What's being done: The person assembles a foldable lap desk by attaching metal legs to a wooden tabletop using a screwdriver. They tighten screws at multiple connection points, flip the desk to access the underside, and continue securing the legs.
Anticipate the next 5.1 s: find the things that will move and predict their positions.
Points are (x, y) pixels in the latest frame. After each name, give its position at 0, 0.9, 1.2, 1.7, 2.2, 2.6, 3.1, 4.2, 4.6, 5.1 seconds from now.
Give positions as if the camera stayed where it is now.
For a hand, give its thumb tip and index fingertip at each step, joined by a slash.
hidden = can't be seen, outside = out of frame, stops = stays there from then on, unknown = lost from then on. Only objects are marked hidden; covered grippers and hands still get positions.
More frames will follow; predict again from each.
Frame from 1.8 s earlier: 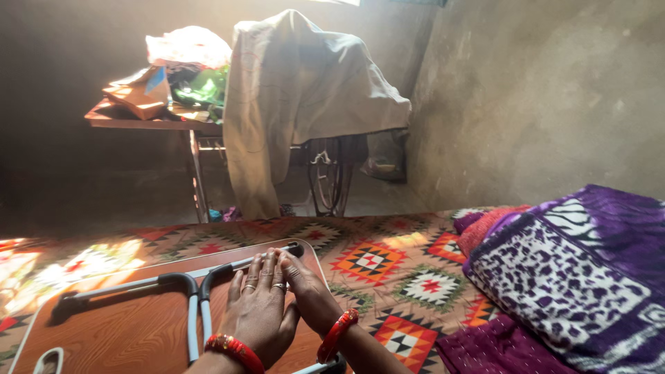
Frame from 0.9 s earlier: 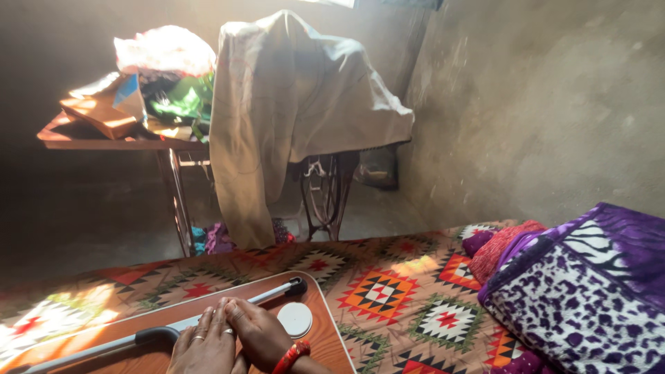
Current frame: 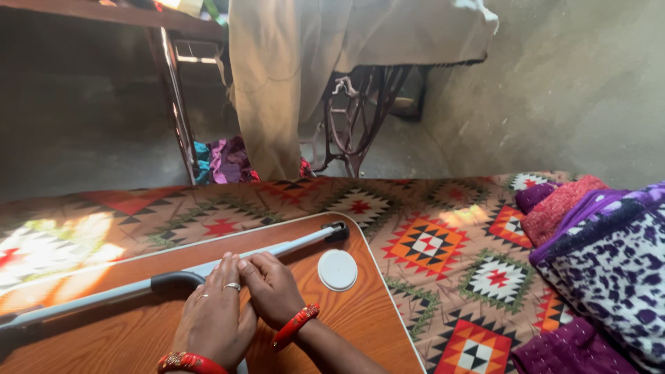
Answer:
black-handled screwdriver: hidden outside outside outside outside outside outside (451, 343) (442, 359) (445, 365)
left hand: (249, 303)/(232, 253) (213, 327)/(175, 283) (126, 352)/(63, 309) outside outside outside outside (384, 367)/(377, 345) stops
right hand: (244, 263)/(238, 268) (190, 298)/(172, 285) (124, 349)/(105, 343) (133, 355)/(116, 352) outside outside outside (459, 347)/(455, 343) (440, 366)/(442, 357) (439, 364)/(441, 358)

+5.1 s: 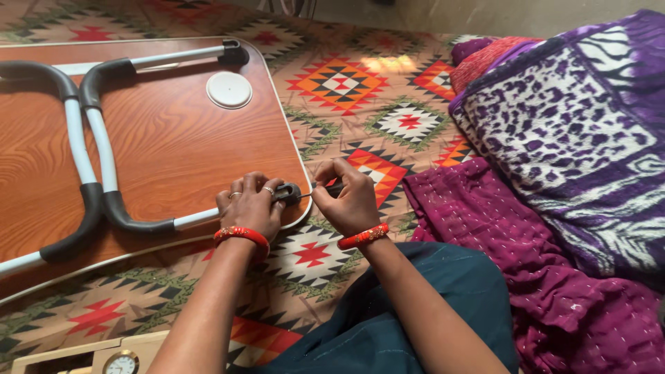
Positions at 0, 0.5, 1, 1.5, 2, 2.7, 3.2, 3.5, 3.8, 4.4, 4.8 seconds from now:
black-handled screwdriver: (326, 190) (324, 197) (325, 200) (330, 202) (336, 187) (326, 191) (309, 193) (306, 186) (310, 192) (295, 183) (297, 185)
right hand: (316, 184)/(320, 180) (326, 198)/(324, 191) (325, 205)/(323, 194) (329, 204)/(324, 196) (332, 187)/(330, 178) (325, 189)/(324, 180) (322, 192)/(318, 196) (314, 184)/(311, 182) (315, 193)/(331, 189) (311, 179)/(314, 182) (308, 182)/(314, 178)

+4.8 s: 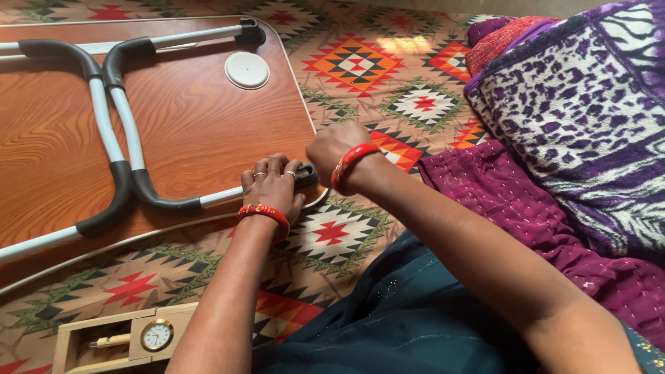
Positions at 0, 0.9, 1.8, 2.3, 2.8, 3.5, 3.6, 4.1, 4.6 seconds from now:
black-handled screwdriver: (317, 171) (336, 172) (337, 172) (337, 173) (334, 175) (340, 175) (337, 177) (332, 178) (338, 176)
right hand: (327, 169)/(333, 165) (343, 167)/(333, 155) (304, 176)/(313, 162) (342, 171)/(338, 160) (340, 165)/(346, 162) (360, 176)/(355, 174) (356, 179)/(352, 177) (336, 170)/(343, 166) (337, 167)/(334, 171)

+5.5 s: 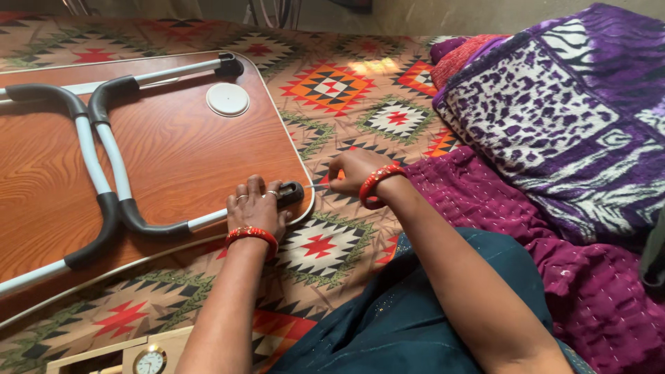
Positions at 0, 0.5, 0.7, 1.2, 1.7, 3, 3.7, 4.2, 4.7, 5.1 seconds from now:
black-handled screwdriver: (325, 185) (323, 189) (319, 190) (316, 187) (306, 191) (307, 188) (300, 193) (304, 191) (304, 195) (309, 193)
right hand: (335, 189)/(336, 181) (332, 191)/(329, 190) (332, 190)/(329, 190) (329, 186)/(325, 184) (317, 185)/(318, 179) (316, 182)/(317, 179) (313, 193)/(323, 195) (314, 189)/(315, 187) (307, 193)/(315, 188) (315, 196)/(327, 200)

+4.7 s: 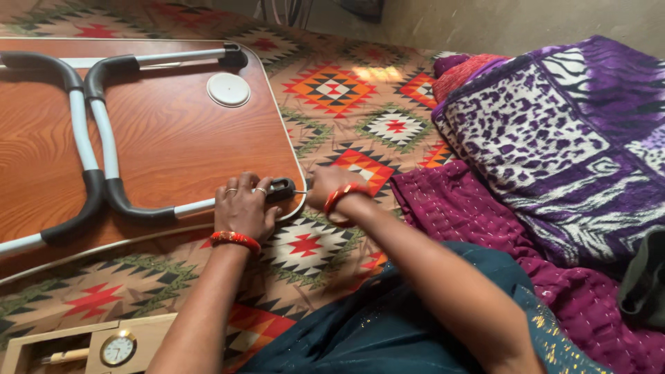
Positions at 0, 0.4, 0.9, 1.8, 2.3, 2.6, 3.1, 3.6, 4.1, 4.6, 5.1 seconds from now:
black-handled screwdriver: (304, 192) (310, 190) (317, 203) (305, 201) (297, 203) (297, 201) (302, 206) (303, 205) (306, 204) (316, 211) (317, 205)
left hand: (275, 209)/(268, 179) (276, 210)/(268, 178) (274, 208)/(275, 188) (277, 216)/(269, 199) (272, 214)/(270, 196) stops
right hand: (308, 190)/(316, 186) (316, 194)/(327, 199) (337, 214)/(326, 208) (316, 195)/(319, 197) (316, 201)/(323, 198) (317, 202)/(323, 198) (315, 211)/(317, 210) (322, 206)/(326, 206) (322, 208)/(329, 205) (322, 208)/(320, 218) (331, 210)/(318, 205)

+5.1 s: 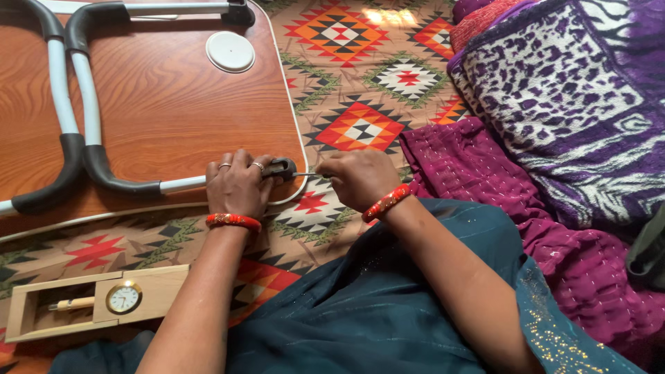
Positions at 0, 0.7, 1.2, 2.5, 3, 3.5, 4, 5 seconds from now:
black-handled screwdriver: (318, 173) (326, 156) (311, 163) (292, 164) (287, 166) stops
left hand: (272, 179)/(271, 161) (270, 188)/(268, 164) (265, 194)/(256, 171) (275, 200)/(236, 133) (270, 201)/(242, 135) stops
right hand: (334, 179)/(320, 173) (331, 159)/(324, 152) (321, 165)/(312, 161) (300, 169)/(302, 166) (299, 165)/(304, 165) (291, 159)/(296, 160) (282, 169)/(291, 166) (284, 161)/(291, 158)

